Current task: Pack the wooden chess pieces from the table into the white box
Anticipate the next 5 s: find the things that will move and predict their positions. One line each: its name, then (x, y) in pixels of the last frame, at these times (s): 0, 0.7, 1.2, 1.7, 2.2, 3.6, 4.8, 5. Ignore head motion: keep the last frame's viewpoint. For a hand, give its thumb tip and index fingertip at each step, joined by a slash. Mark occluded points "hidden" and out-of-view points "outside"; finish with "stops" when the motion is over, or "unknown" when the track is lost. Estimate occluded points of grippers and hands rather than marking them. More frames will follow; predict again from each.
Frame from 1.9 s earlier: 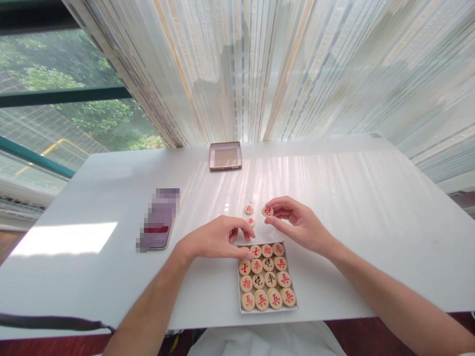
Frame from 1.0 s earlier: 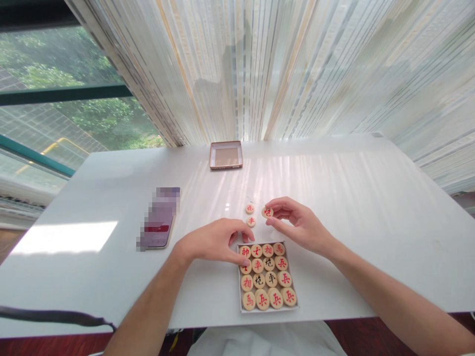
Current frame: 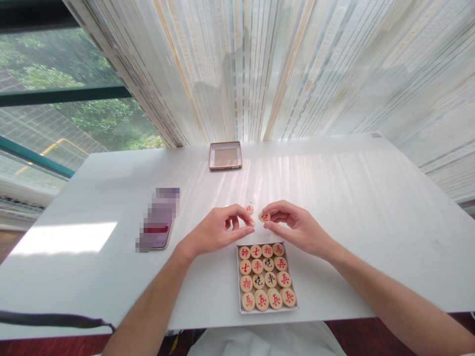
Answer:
round wooden chess piece, red cannon character: (264, 217) (261, 222) (264, 226) (269, 240) (268, 259) (269, 265) stops
left hand: (253, 229)/(251, 226) (259, 228)/(257, 221) (258, 235)/(258, 228) (259, 253)/(258, 240) (259, 252)/(256, 242) (262, 270)/(257, 246) (258, 248)/(258, 243) (251, 221)/(253, 221)
right hand: (267, 224)/(263, 214) (264, 229)/(259, 220) (267, 229)/(267, 226) (273, 245)/(269, 244) (271, 265)/(275, 271) (272, 263)/(279, 266) (273, 248)/(282, 254) (274, 240)/(281, 245)

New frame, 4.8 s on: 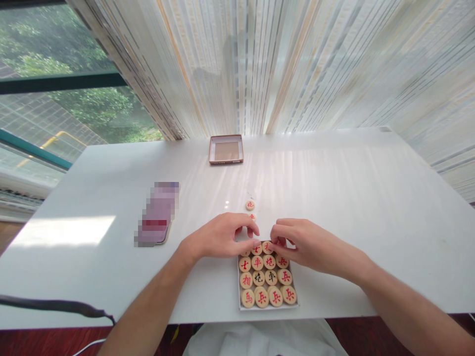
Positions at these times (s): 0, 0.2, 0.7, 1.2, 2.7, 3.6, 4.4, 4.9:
round wooden chess piece, red cannon character: (250, 205) (250, 205) (250, 205) (249, 205) (245, 204) (254, 210) (260, 218) (262, 217)
left hand: (258, 244)/(258, 239) (251, 217)/(253, 217) (247, 219)/(257, 208) (251, 222)/(256, 216) (245, 208)/(251, 201) (256, 217)/(258, 204) (263, 224)/(262, 215) (260, 224)/(266, 213)
right hand: (273, 245)/(282, 251) (275, 237)/(282, 242) (276, 215)/(274, 217) (275, 214)/(274, 217) (274, 215)/(272, 217) (272, 218)/(266, 208) (269, 222)/(266, 217) (269, 221)/(267, 217)

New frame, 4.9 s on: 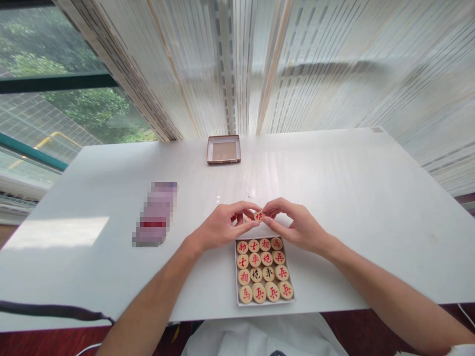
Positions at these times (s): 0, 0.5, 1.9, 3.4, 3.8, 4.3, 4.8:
round wooden chess piece, red cannon character: (259, 216) (260, 216) (262, 214) (264, 215) (263, 217) (262, 241) (261, 258)
left hand: (257, 222)/(263, 211) (259, 222)/(260, 211) (257, 223)/(257, 213) (248, 223)/(253, 214) stops
right hand: (266, 219)/(264, 215) (264, 223)/(262, 215) (264, 224)/(261, 212) (267, 223)/(261, 212) (266, 225)/(261, 220) (267, 248)/(260, 242) (265, 265)/(260, 263)

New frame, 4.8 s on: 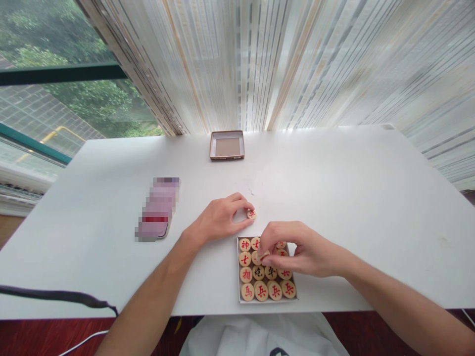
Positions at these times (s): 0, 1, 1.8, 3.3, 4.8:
round wooden chess piece, red cannon character: (265, 256) (257, 273) stops
round wooden chess piece, red chariot character: (251, 213) (252, 213) (252, 214) (260, 211) (266, 194)
left hand: (250, 218)/(254, 213) (250, 219)/(254, 213) (251, 218)/(255, 212) (259, 217)/(261, 209) (266, 199)/(264, 191)
right hand: (268, 263)/(263, 261) (261, 277)/(268, 283) (260, 281)/(267, 286) (266, 217)/(263, 206) (269, 200)/(266, 192)

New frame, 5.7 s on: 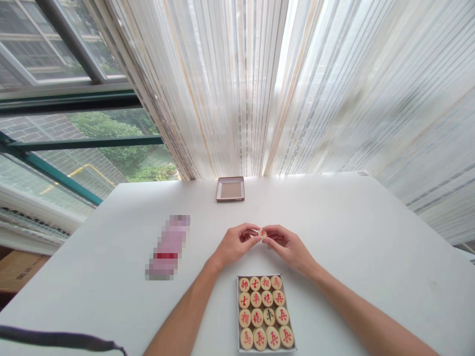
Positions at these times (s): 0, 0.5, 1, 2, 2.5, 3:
round wooden chess piece, red chariot character: (263, 233) (264, 236) (263, 237) (262, 241) (269, 239) (279, 277)
left hand: (262, 237)/(262, 231) (263, 240)/(263, 233) (262, 240)/(262, 234) (261, 247)/(262, 240) (267, 278)/(266, 266) (274, 299)/(268, 274)
right hand: (265, 239)/(262, 231) (266, 241)/(263, 234) (265, 242)/(263, 235) (266, 247)/(261, 240) (270, 237)/(266, 233) (286, 283)/(282, 282)

